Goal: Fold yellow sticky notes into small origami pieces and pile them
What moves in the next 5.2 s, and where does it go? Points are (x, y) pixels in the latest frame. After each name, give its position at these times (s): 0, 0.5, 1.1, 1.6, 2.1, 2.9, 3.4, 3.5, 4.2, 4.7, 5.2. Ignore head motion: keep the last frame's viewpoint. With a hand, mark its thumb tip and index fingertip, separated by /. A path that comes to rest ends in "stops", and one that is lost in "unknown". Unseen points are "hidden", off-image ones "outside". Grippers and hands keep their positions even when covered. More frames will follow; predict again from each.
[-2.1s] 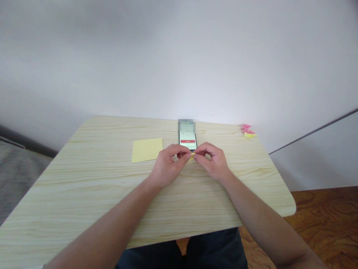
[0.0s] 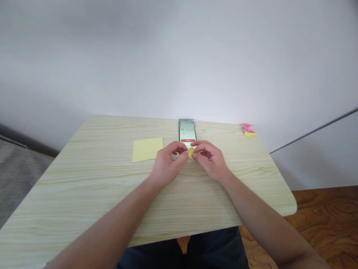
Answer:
left hand: (186, 153)/(188, 151) (193, 156)/(192, 152) (190, 159)/(194, 154) (191, 159)/(192, 153) (191, 157)/(191, 152) (187, 155)/(188, 154) (189, 156)/(189, 154) (188, 156)/(189, 154) (189, 155)/(188, 153) (190, 155)/(191, 152) (191, 151)/(190, 153)

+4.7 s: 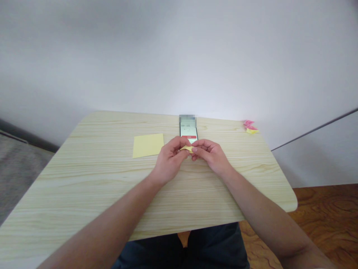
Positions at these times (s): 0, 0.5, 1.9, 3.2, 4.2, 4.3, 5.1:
small yellow origami piece: (188, 149) (191, 147) (194, 149) (193, 147) (194, 145) (194, 145) (192, 155)
left hand: (191, 151)/(192, 148) (192, 147)/(191, 149) (193, 148)/(192, 151) (192, 146)/(190, 142) (189, 144)/(187, 143) (191, 147)/(188, 143) (187, 154)/(189, 154)
right hand: (193, 150)/(192, 147) (194, 149)/(194, 144) (197, 148)/(197, 148) (199, 144)/(200, 150) (202, 141)/(206, 153) (203, 140)/(208, 153) (198, 156)/(195, 155)

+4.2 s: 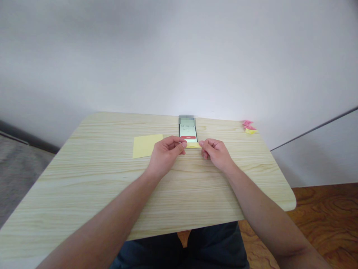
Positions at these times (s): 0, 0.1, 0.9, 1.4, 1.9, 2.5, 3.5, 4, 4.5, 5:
small yellow origami piece: (193, 145) (193, 145) (192, 155) stops
left hand: (189, 144)/(186, 143) (190, 148)/(187, 143) (187, 154)/(188, 154) (185, 157)/(188, 155) (187, 156)/(189, 156) (187, 155)/(190, 156) (186, 155)/(190, 155) (178, 148)/(183, 144) (185, 154)/(189, 153) (188, 154)/(190, 155)
right hand: (201, 141)/(205, 153) (202, 140)/(207, 153) (198, 156)/(194, 155) (196, 155)/(194, 156) (194, 159)/(193, 158) (194, 158)/(193, 156) (201, 156)/(198, 155) (204, 159)/(198, 156) (204, 158)/(199, 157) (194, 154)/(194, 155)

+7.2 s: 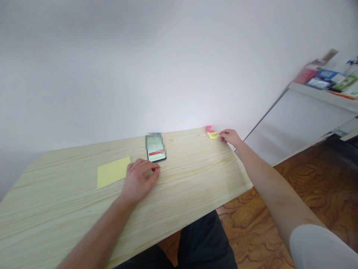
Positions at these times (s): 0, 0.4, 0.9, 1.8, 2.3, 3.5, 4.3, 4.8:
left hand: (159, 170)/(159, 170) (158, 169)/(159, 169) (158, 169)/(159, 169) (149, 163)/(152, 162) (129, 178)/(126, 167) (124, 175)/(125, 176) stops
right hand: (220, 136)/(219, 135) (218, 140)/(216, 136) (218, 141)/(215, 140) (218, 140)/(219, 139) (163, 169)/(166, 170) (142, 178)/(143, 178) (131, 171)/(132, 170) (135, 172)/(133, 172)

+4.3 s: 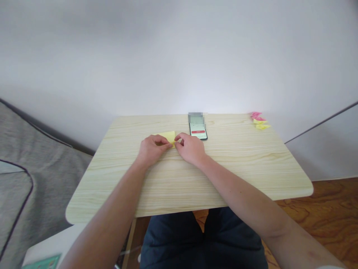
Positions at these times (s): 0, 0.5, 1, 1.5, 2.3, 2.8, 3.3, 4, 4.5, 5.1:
yellow sticky note sheet: (166, 138) (166, 138) (167, 138) (152, 130) (196, 169) (205, 177) (206, 178) (205, 173) (205, 174) (199, 169)
left hand: (171, 144)/(169, 145) (171, 143)/(169, 145) (168, 140)/(166, 142) (150, 129)/(148, 129) (194, 174)/(196, 173) (199, 186)/(201, 185) (194, 187)/(198, 178) (200, 184)/(205, 184) (192, 182)/(197, 178) (190, 181)/(195, 179)
right hand: (177, 142)/(176, 141) (179, 144)/(177, 143) (175, 145)/(176, 144) (178, 144)/(177, 142) (210, 164)/(204, 163) (220, 182)/(215, 182) (219, 184)/(214, 185) (217, 183)/(212, 181) (214, 173)/(212, 172) (208, 167)/(207, 168)

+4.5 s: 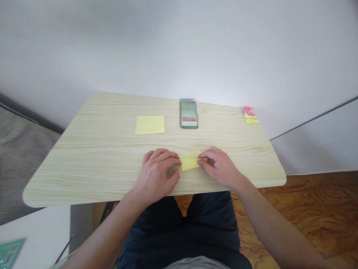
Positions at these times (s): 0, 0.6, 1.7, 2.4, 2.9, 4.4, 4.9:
left hand: (177, 169)/(182, 166) (174, 168)/(180, 166) (175, 171)/(183, 166) (176, 173)/(185, 168) (176, 173)/(185, 169) (175, 173)/(183, 170) (176, 177)/(185, 170)
right hand: (200, 162)/(198, 160) (195, 156)/(194, 156) (194, 155)/(194, 156) (194, 155)/(195, 153) (195, 153)/(195, 154) (181, 194)/(188, 168) (190, 185)/(198, 163)

